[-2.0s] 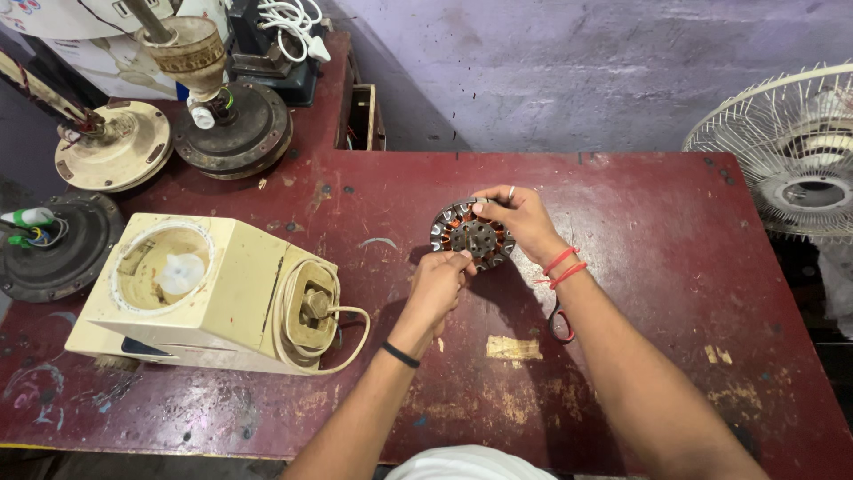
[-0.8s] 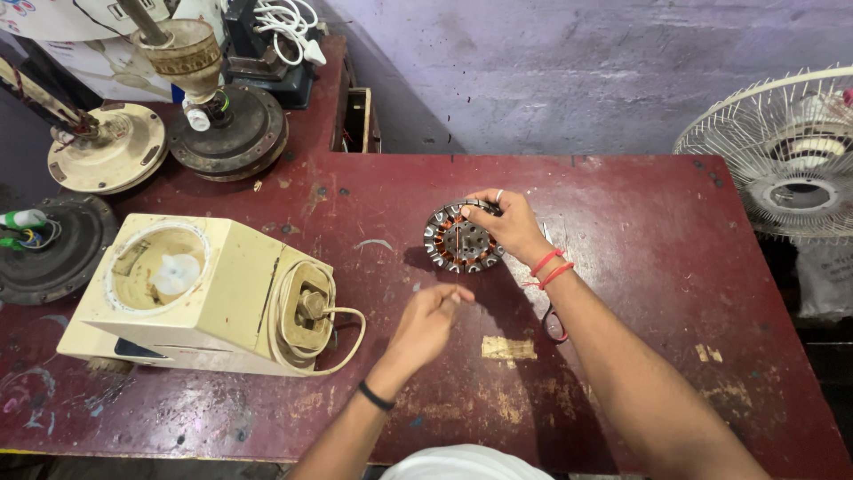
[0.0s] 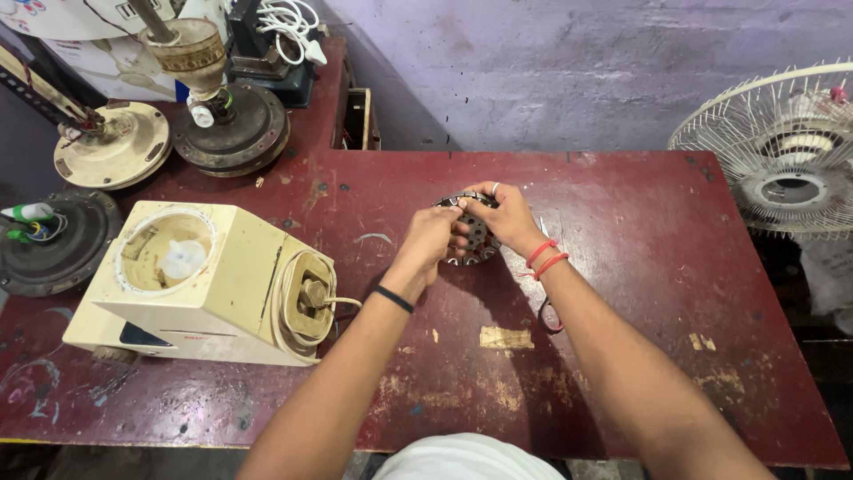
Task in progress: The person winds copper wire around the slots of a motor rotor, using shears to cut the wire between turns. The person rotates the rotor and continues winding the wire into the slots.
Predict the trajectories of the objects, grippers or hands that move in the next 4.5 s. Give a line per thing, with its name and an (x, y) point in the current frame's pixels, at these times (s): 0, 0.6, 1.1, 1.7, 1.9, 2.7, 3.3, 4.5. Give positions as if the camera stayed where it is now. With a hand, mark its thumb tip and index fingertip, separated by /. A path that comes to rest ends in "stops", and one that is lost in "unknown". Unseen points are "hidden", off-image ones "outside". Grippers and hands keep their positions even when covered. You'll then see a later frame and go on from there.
thin copper wire strand: (458, 211) (460, 269) (467, 291) (477, 252) (480, 285) (464, 206) (469, 203) (464, 226)
left hand: (457, 208)/(466, 219) (454, 296)/(468, 299) (460, 325)/(473, 326) (475, 259)/(493, 266) (497, 334)/(501, 336) (446, 198)/(468, 224) (459, 196)/(472, 226) (464, 230)/(469, 260)
right hand: (465, 203)/(463, 199) (465, 201)/(466, 194) (469, 216)/(462, 199) (468, 222)/(466, 210) (468, 224)/(466, 215) (479, 209)/(475, 207) (477, 210)/(481, 183) (483, 203)/(470, 194)

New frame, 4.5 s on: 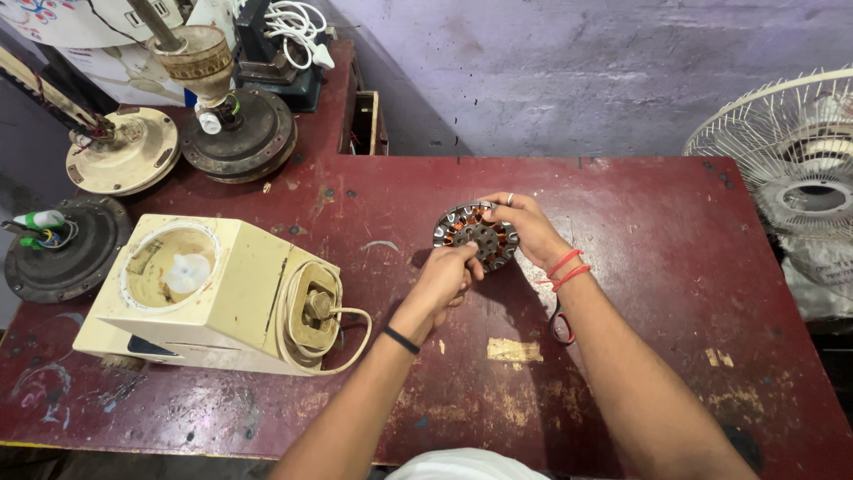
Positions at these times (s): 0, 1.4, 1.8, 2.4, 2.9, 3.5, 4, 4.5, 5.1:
thin copper wire strand: (471, 240) (463, 265) (465, 276) (467, 277) (473, 222) (469, 259) (464, 302) (460, 303) (454, 238)
left hand: (470, 243)/(476, 275) (464, 287)/(461, 322) (468, 300)/(463, 334) (469, 301)/(466, 317) (464, 225)/(471, 226) (457, 278)/(469, 280) (446, 357)/(458, 359) (449, 363)/(447, 347) (442, 246)/(452, 258)
right hand: (490, 215)/(477, 206) (476, 209)/(478, 194) (477, 212)/(483, 192) (482, 206)/(491, 178) (482, 210)/(491, 189) (478, 212)/(489, 194) (482, 212)/(495, 193) (472, 233)/(473, 205) (477, 223)/(474, 216)

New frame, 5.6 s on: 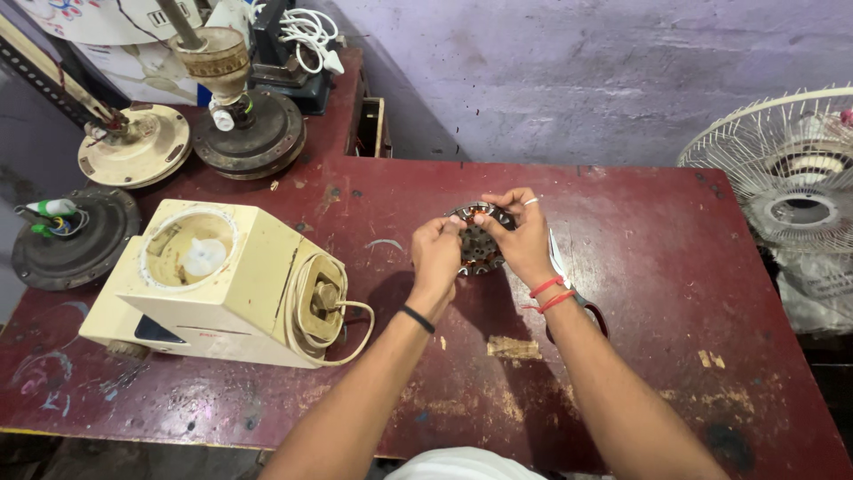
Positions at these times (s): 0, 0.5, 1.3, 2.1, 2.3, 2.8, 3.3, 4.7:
thin copper wire strand: (468, 220) (475, 219) (470, 225) (468, 241) (466, 241) (468, 246) stops
left hand: (454, 219)/(465, 228) (468, 217)/(477, 232) (465, 225)/(475, 239) (463, 245)/(469, 263) (463, 248)/(467, 267) (464, 251)/(467, 274) (467, 262)/(470, 283) (464, 256)/(471, 266)
right hand: (479, 217)/(500, 202) (481, 215)/(481, 196) (487, 215)/(474, 209) stops

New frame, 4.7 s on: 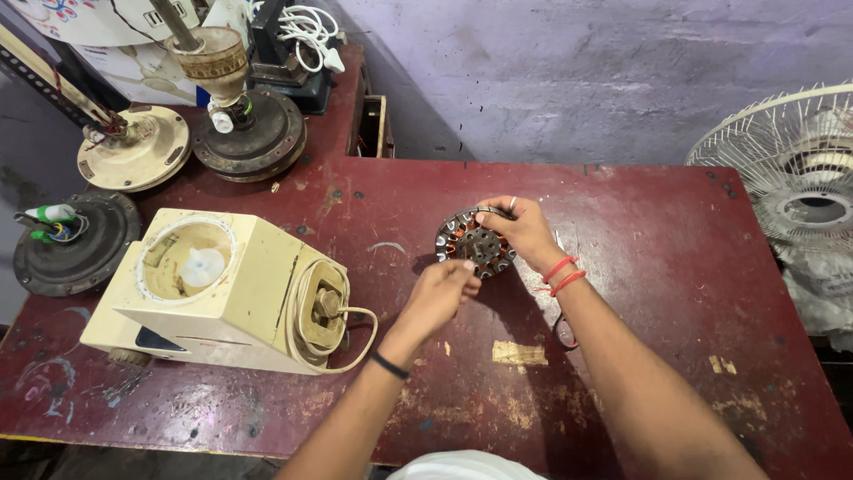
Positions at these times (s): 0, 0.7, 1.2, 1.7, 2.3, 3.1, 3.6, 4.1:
thin copper wire strand: (472, 257) (470, 238) (471, 276) (474, 345) (481, 327) (465, 221) (477, 227) (476, 236)
left hand: (469, 262)/(476, 272) (458, 246)/(467, 245) (460, 305)/(472, 303) (462, 417)/(476, 437) (483, 380)/(490, 387) (451, 210)/(463, 232) (469, 222)/(479, 243) (474, 233)/(481, 255)
right hand: (481, 218)/(477, 211) (478, 219)/(477, 212) (477, 220)/(478, 212) (478, 218)/(478, 210) (481, 224)/(473, 209) (490, 225)/(485, 214) (503, 208)/(526, 193) (496, 211)/(498, 188)

